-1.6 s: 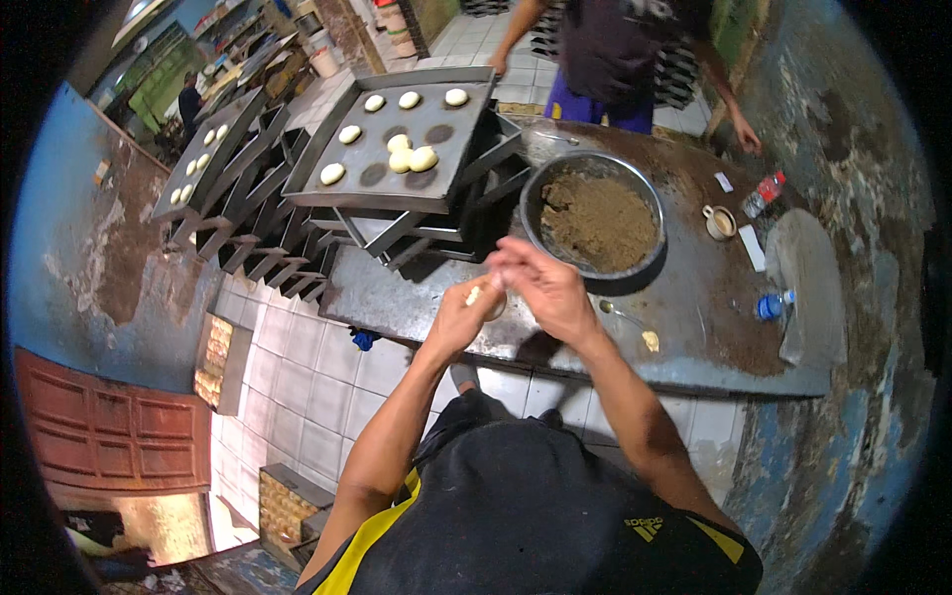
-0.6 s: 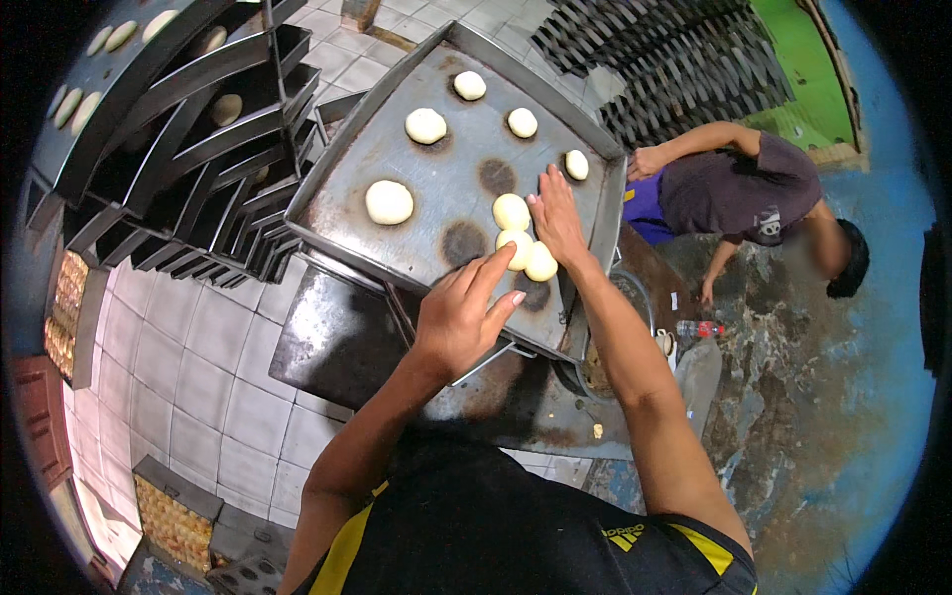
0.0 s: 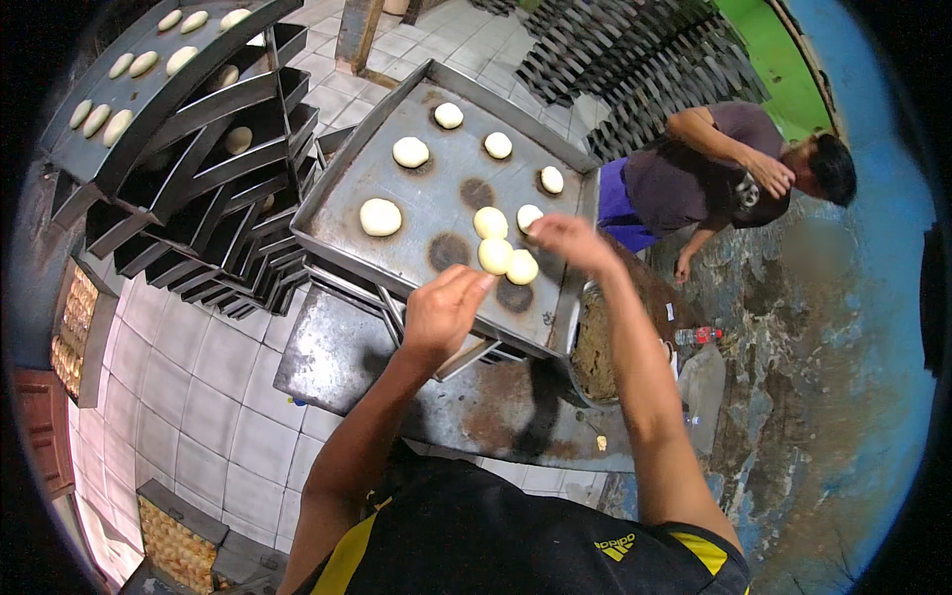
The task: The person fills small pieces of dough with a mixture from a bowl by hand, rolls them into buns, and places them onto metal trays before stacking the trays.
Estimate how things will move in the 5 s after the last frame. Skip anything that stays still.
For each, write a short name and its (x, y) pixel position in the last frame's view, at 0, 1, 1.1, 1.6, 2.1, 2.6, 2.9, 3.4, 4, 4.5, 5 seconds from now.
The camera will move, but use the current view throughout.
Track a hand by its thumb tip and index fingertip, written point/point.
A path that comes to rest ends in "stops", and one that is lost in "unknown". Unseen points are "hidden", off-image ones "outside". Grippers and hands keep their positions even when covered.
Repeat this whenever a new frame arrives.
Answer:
pale dough bun: (521, 268) (603, 433) (558, 423) (547, 353) (567, 352) (605, 390) (609, 447) (600, 468) (577, 441) (517, 351) (452, 254)
left hand: (484, 283)/(487, 277) (565, 434)/(562, 418) (552, 432)/(552, 418) (560, 367)/(550, 346) (573, 362)/(572, 341) (612, 405)/(613, 381) (619, 443)/(614, 431) (602, 461)/(596, 447) (590, 434)/(590, 408) (350, 346)/(342, 312) (364, 332)/(365, 301)
right hand: (533, 237)/(531, 231) (595, 443)/(600, 431) (572, 436)/(577, 423) (602, 345)/(607, 335) (604, 350)/(601, 341) (617, 392)/(627, 373) (626, 448)/(639, 435) (628, 478)/(636, 454) (594, 437)/(566, 425) (445, 259)/(452, 224) (492, 208)/(483, 210)

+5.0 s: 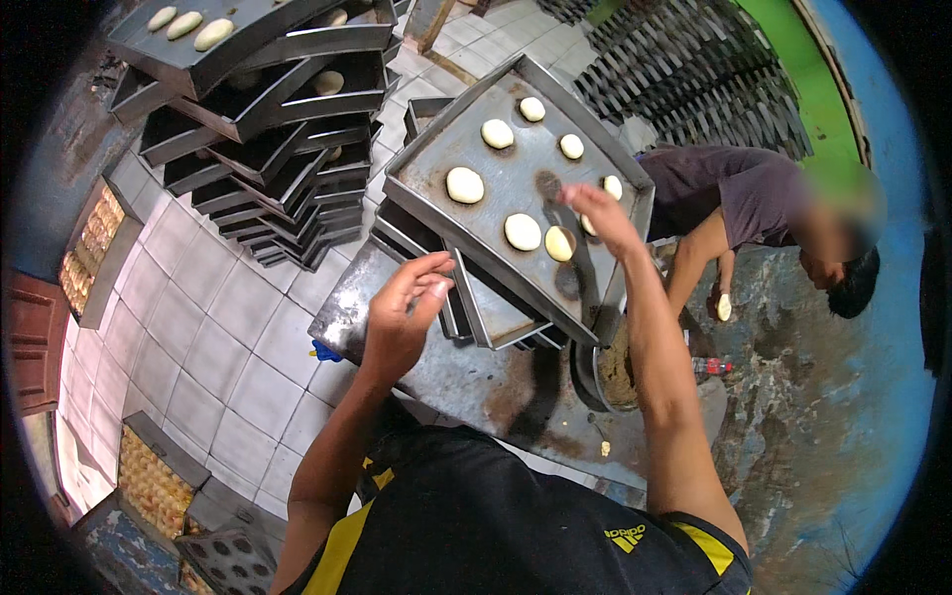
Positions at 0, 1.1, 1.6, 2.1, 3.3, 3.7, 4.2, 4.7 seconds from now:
pale dough bun: (559, 242) (572, 429) (579, 355) (600, 347) (624, 440) (606, 454) (580, 378) (576, 327)
left hand: (436, 286)/(441, 258) (570, 435)/(568, 415) (592, 374)/(590, 347) (614, 362)/(611, 342) (651, 450)/(648, 439) (613, 449)/(624, 432) (600, 374)/(596, 342) (418, 316)/(423, 293)
right hand: (559, 200)/(548, 201) (592, 440)/(592, 433) (624, 343)/(628, 339) (631, 354)/(631, 339) (637, 454)/(650, 439) (634, 465)/(638, 454) (607, 365)/(588, 362) (547, 257)/(555, 232)

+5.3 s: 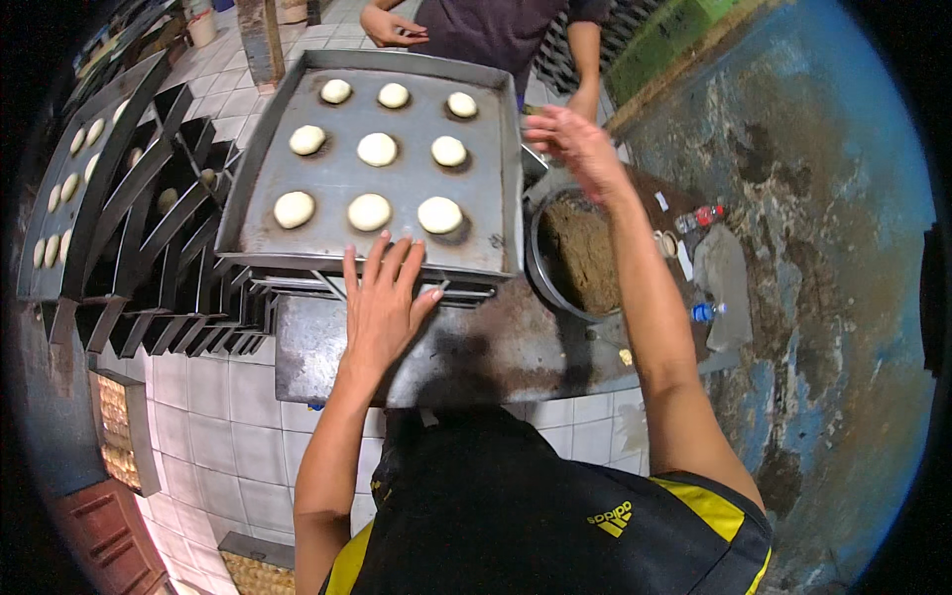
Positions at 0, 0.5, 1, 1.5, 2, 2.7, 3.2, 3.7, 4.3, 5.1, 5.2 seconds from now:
metal baking tray with dark round marks: (375, 161) (406, 246) (382, 257) (395, 249) (378, 253) (82, 171) (53, 189) (79, 137) stops
pale dough bun: (448, 150) (466, 243) (459, 240) (480, 238) (479, 241) (144, 89) (95, 117) (104, 106) (104, 106) hidden hidden
pale dough bun: (369, 213) (396, 326) (376, 327) (398, 322) (404, 332) (72, 218) (37, 223) (50, 189) (50, 189) hidden hidden
pale dough bun: (439, 214) (478, 323) (458, 327) (478, 316) (482, 319) (149, 138) (84, 156) (97, 136) hidden hidden hidden
pale dough bun: hidden hidden hidden hidden hidden (373, 223) (373, 223) (373, 223) (400, 257) (545, 386) (544, 366)
left hand: (433, 293)/(414, 253) (450, 424)/(422, 394) (237, 349)/(215, 332) (257, 337)/(259, 317) (247, 395)/(224, 350) unknown
right hand: (559, 121)/(540, 117) (585, 234)/(581, 225) (566, 230)/(565, 220) (488, 259)/(498, 219) (540, 352)/(524, 341) (190, 94)/(184, 118) (101, 243)/(117, 261) (138, 218)/(150, 243) (396, 267)/(409, 259) (569, 387)/(574, 373) (570, 350)/(569, 344)

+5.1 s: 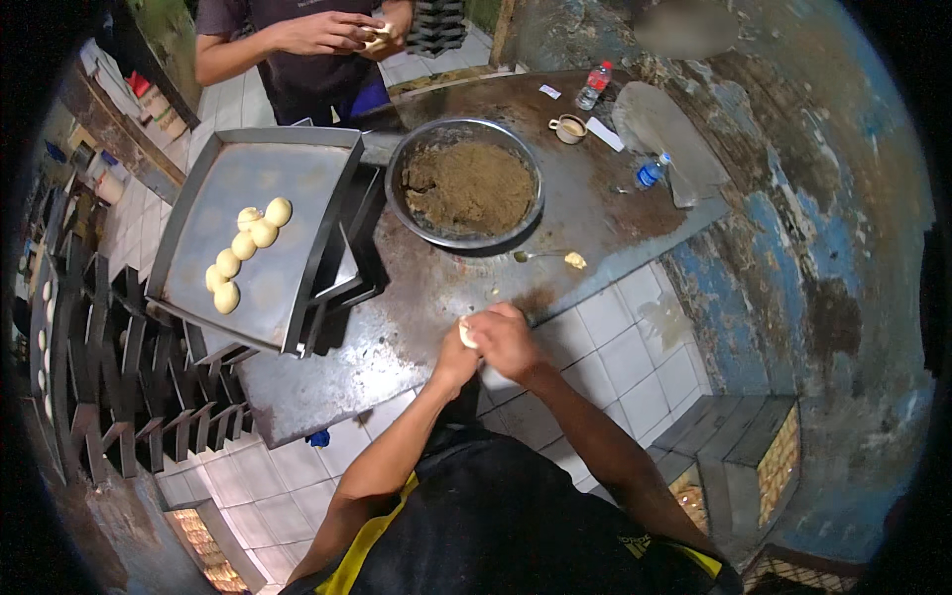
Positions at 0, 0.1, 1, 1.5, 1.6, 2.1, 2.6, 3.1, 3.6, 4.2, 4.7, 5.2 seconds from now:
pale dough bun: (469, 332) (469, 311) (429, 237) (456, 211) (463, 222) (463, 263) (505, 215) (513, 221) (510, 243) (439, 263) (461, 334) (525, 396)
left hand: (486, 326)/(480, 311) (480, 313)/(473, 294) (447, 235)/(428, 218) (467, 210)/(450, 198) (471, 225)/(459, 213) (481, 264)/(460, 248) (524, 220)/(493, 200) (515, 198)/(496, 187) (518, 224)/(487, 207) (409, 249)/(427, 230) (425, 333)/(444, 313) (502, 395)/(511, 379)
right hand: (484, 322)/(483, 306) (470, 284)/(469, 278) (479, 198)/(469, 193) (486, 205)/(476, 176) (481, 217)/(469, 205) (486, 205)/(469, 198) (515, 204)/(502, 173) (525, 203)/(507, 171) (513, 234)/(486, 215) (437, 248)/(427, 264) (560, 288)/(553, 300) (583, 382)/(573, 383)

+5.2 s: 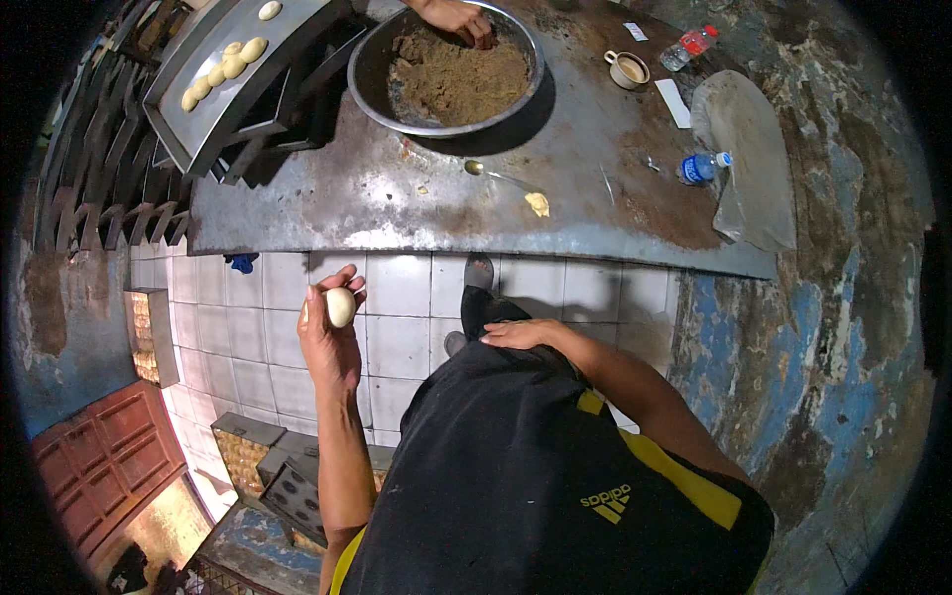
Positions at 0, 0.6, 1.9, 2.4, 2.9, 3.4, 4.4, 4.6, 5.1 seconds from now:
pale dough bun: (339, 306) (342, 435) (225, 117) (262, 58) (293, 21) stops
pale dough bun: (253, 49) (253, 49) (253, 49) (253, 49) (253, 49) (268, 94) (381, 120) (371, 101) (426, 65)
left hand: (307, 289)/(339, 280) (313, 424)/(335, 412) (202, 130)/(200, 122) (221, 134)/(210, 114) (221, 131)/(211, 118) (252, 97)/(272, 88) (398, 128)/(386, 97) (390, 107)/(380, 85) (447, 78)/(430, 56)
right hand: (485, 340)/(483, 336) (513, 254)/(510, 248) (239, 107)/(248, 101) (302, 28)/(317, 8) outside/(308, 5) (263, 101)/(268, 83) (467, 63)/(463, 58) (469, 88)/(467, 82) (430, 78)/(429, 50)

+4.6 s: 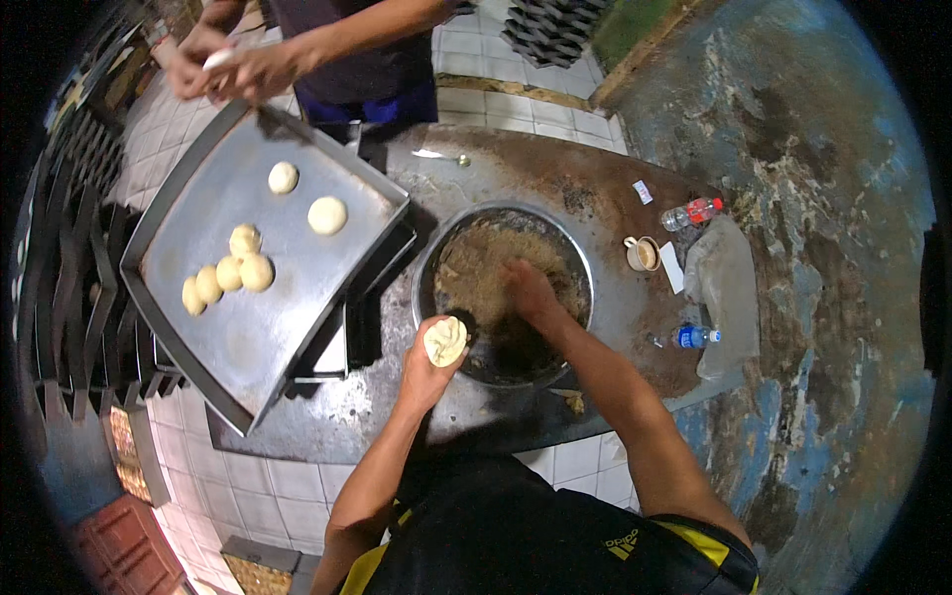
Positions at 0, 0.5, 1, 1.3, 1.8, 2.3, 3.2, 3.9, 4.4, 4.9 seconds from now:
pale dough bun: (445, 341) (510, 317) (546, 392) (552, 417) (457, 467) (239, 334) (241, 342) stops
pale dough bun: (210, 284) (210, 284) (210, 284) (210, 284) (210, 284) (210, 284) (197, 316) (516, 440) (458, 362) (438, 342)
left hand: (467, 349)/(451, 320) (522, 321)/(504, 293) (565, 388)/(546, 368) (578, 417)/(564, 382) (442, 455)/(439, 406) (245, 431)/(217, 405) (215, 418)/(203, 395) (472, 427)/(470, 399) (478, 378)/(447, 337) (459, 356)/(439, 323)
right hand: (509, 284)/(505, 273) (522, 344)/(520, 308) (578, 404)/(585, 375) (573, 415)/(572, 393) (465, 472)/(473, 447) (242, 346)/(237, 317) (208, 324)/(201, 301) (517, 439)/(516, 414) (514, 260)/(511, 249) (503, 284)/(501, 279)

